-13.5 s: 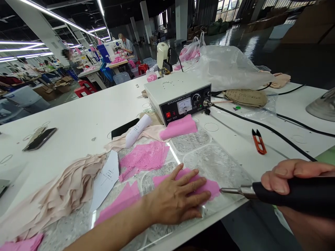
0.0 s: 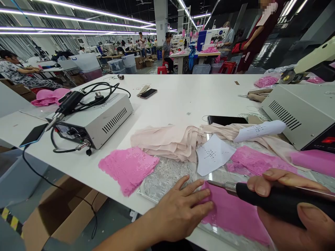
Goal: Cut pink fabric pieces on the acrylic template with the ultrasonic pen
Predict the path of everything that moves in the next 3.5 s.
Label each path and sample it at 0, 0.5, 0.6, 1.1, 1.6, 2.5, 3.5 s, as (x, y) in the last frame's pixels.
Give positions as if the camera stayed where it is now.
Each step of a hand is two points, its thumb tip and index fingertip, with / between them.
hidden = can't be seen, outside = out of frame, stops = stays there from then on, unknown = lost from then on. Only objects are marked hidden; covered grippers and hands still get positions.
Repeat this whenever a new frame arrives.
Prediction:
black ultrasonic pen: (280, 201) outside outside outside outside outside outside
left hand: (205, 213)/(213, 206) (227, 223)/(233, 213) (245, 225)/(245, 214) (271, 230)/(264, 208) (265, 230)/(265, 209) (265, 230)/(264, 209) (269, 229)/(266, 209)
right hand: (293, 196)/(283, 185) outside outside outside outside outside outside

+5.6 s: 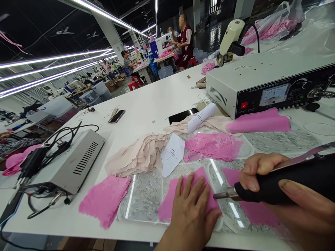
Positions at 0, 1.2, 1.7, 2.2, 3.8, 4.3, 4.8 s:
black ultrasonic pen: (285, 183) (230, 173) (233, 172) hidden (209, 178) (192, 180) (191, 181)
left hand: (216, 209)/(210, 187) (184, 209)/(183, 193) (200, 208)/(192, 187) (201, 211)/(192, 189) (178, 219)/(174, 200) (179, 227)/(175, 205) (180, 236)/(174, 211)
right hand: (278, 177)/(267, 174) (225, 164)/(228, 159) (242, 168)/(238, 164) unknown

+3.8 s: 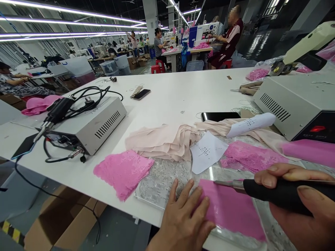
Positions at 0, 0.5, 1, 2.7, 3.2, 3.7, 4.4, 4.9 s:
black ultrasonic pen: (285, 195) (270, 192) (263, 191) (247, 212) outside outside outside outside
left hand: (215, 222)/(209, 200) (215, 230)/(209, 205) (213, 240)/(207, 210) outside/(195, 226) (204, 241)/(210, 227) (318, 242)/(313, 226) (318, 245)/(313, 222) (308, 241)/(310, 221)
right hand: (287, 186)/(289, 183) (265, 183)/(275, 179) (267, 183)/(269, 179) (255, 204)/(252, 200) unknown

